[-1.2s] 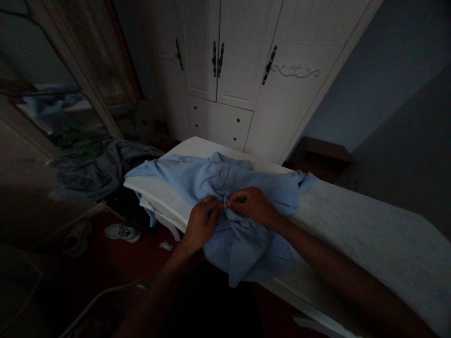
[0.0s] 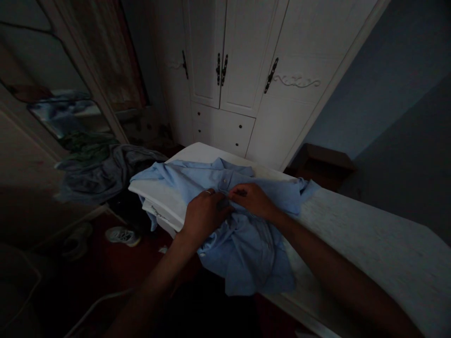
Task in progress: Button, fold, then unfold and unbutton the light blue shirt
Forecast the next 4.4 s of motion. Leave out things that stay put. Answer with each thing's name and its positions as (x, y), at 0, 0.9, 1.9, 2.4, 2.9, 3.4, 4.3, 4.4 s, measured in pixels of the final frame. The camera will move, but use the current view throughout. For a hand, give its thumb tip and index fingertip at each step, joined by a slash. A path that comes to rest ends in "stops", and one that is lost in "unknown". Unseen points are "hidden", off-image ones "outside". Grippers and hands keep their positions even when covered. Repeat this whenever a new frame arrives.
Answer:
left hand: (229, 207)/(225, 201) (235, 212)/(232, 217) (227, 201)/(229, 200) (229, 200)/(229, 198) (229, 201)/(229, 196) (226, 201)/(228, 199) stops
right hand: (228, 196)/(227, 200) (233, 202)/(235, 206) (230, 202)/(231, 203) (233, 199)/(236, 206) (234, 197)/(235, 203) (231, 199)/(231, 201) stops

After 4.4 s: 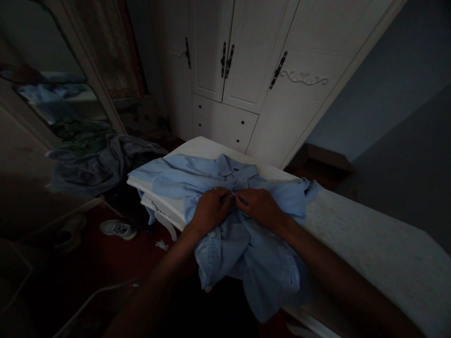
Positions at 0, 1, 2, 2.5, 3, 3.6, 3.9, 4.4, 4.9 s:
light blue shirt: (237, 218) (236, 218) (235, 218) (237, 219) (237, 223) (232, 223) stops
left hand: (232, 197)/(234, 198) (236, 200)/(235, 197) (234, 197)/(233, 195) (234, 197)/(230, 193) (225, 200)/(225, 204) (225, 204)/(224, 195) (228, 199)/(225, 195) (230, 198)/(228, 195) (227, 200)/(230, 199)
right hand: (236, 199)/(235, 201) (235, 196)/(234, 201) (235, 193)/(233, 198) (234, 193)/(233, 195) (254, 198)/(259, 201) (226, 203)/(230, 190) (233, 197)/(231, 200) stops

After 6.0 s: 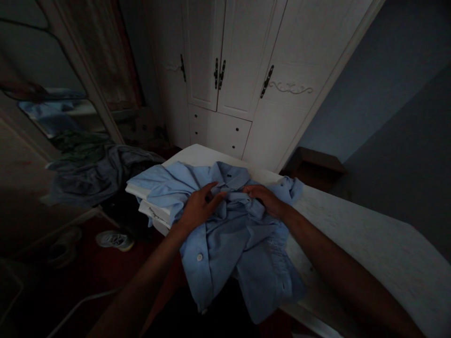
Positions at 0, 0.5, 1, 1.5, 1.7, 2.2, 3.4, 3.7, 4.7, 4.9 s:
left hand: (224, 194)/(221, 186) (225, 202)/(220, 205) (226, 204)/(226, 200) (223, 200)/(225, 201) (224, 200)/(225, 203) (229, 206)/(226, 204) (226, 205)/(224, 205) (229, 205)/(225, 206) (225, 204)/(224, 196) (222, 203)/(223, 199)
right hand: (248, 196)/(248, 200) (228, 196)/(233, 196) (229, 195)/(234, 201) (225, 203)/(225, 200) (228, 198)/(226, 200) (227, 199)/(227, 203) (226, 200)/(228, 202) (228, 200)/(228, 204) (237, 207)/(236, 201) (235, 208)/(228, 194)

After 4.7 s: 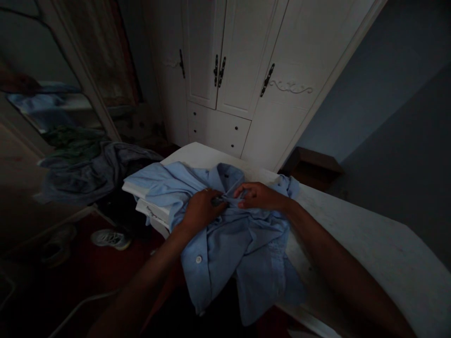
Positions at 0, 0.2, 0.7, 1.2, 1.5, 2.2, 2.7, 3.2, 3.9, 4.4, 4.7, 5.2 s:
left hand: (224, 203)/(223, 196) (221, 202)/(222, 199) (224, 200)/(226, 198) (220, 202)/(230, 201) (224, 202)/(225, 188) (223, 199)/(228, 197) (226, 205)/(229, 198) (227, 202)/(226, 203) (225, 202)/(228, 203) (223, 203)/(227, 206) (230, 202)/(229, 204) (230, 202)/(230, 199)
right hand: (237, 207)/(236, 201) (235, 207)/(227, 193) (230, 199)/(231, 201) (227, 198)/(228, 198) (228, 197)/(228, 198) (233, 197)/(234, 202) (233, 199)/(232, 204) (231, 198)/(231, 204) (232, 198)/(231, 201) (231, 198)/(233, 203) (232, 197)/(228, 187) (231, 198)/(228, 196)

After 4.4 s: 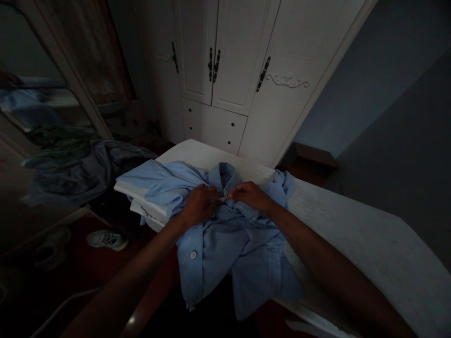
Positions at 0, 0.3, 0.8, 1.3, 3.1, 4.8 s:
left hand: (219, 201)/(224, 203) (227, 200)/(225, 202) (226, 199)/(226, 197) (225, 196)/(223, 193) (188, 178)/(185, 179) unknown
right hand: (228, 196)/(230, 201) (228, 195)/(224, 184) (227, 196)/(225, 194) (228, 194)/(226, 193) unknown

